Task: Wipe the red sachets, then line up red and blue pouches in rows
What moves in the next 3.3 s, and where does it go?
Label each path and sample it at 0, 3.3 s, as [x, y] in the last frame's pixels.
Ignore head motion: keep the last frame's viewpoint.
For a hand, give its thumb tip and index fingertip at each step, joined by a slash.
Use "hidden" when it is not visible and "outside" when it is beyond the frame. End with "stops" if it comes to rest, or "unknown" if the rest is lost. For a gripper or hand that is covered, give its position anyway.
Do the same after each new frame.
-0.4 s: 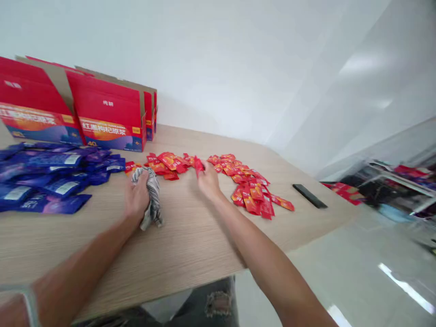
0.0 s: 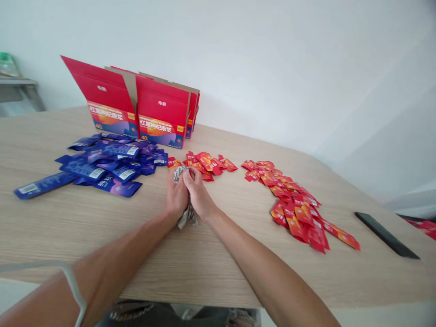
right hand: [183, 170]/[185, 164] [262, 205]/[262, 193]

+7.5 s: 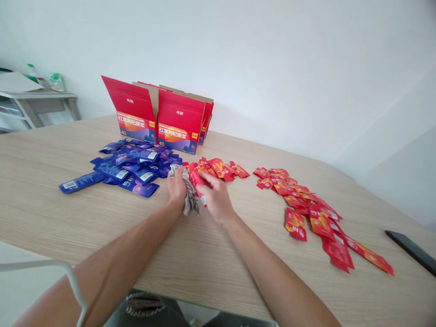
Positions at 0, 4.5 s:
red sachet: [296, 223] [195, 186]

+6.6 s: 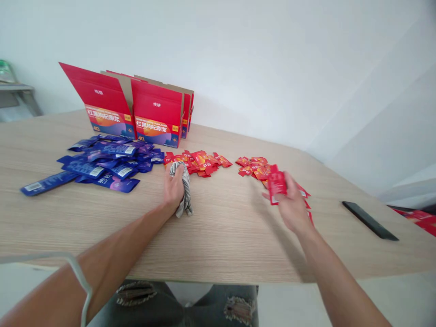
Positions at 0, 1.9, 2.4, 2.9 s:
grey striped cloth: [184, 189] hidden [175, 187] [168, 169]
red sachet: [277, 185] [173, 165] [178, 168] hidden
right hand: [272, 190]/[282, 169] [180, 171]/[180, 156] [188, 175]/[188, 150] [157, 191]/[172, 167]

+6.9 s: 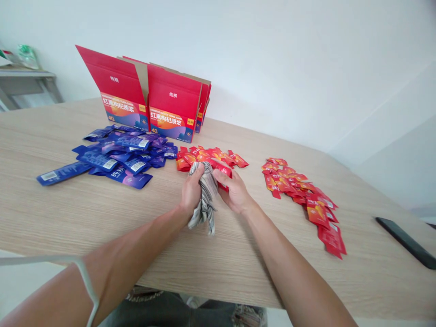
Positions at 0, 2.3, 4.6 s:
grey striped cloth: [206, 197] [198, 188] [203, 194]
red sachet: [221, 171] [209, 157] hidden
left hand: [207, 162]/[209, 164] [193, 157]/[196, 164] [203, 162]/[205, 169]
right hand: [214, 167]/[210, 161] [208, 149]/[218, 143] [212, 165]/[212, 157]

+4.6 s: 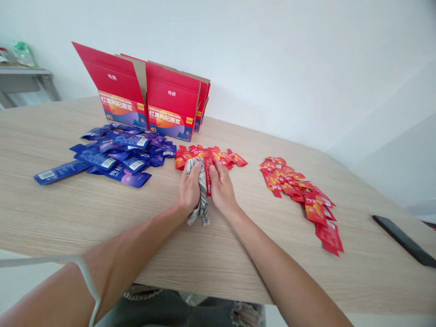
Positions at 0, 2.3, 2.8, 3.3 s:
left hand: [201, 161]/[203, 167] [196, 160]/[194, 168] [199, 160]/[195, 169] [204, 166]/[203, 167]
right hand: [210, 163]/[210, 156] [256, 173]/[266, 166] [270, 184]/[266, 178] unknown

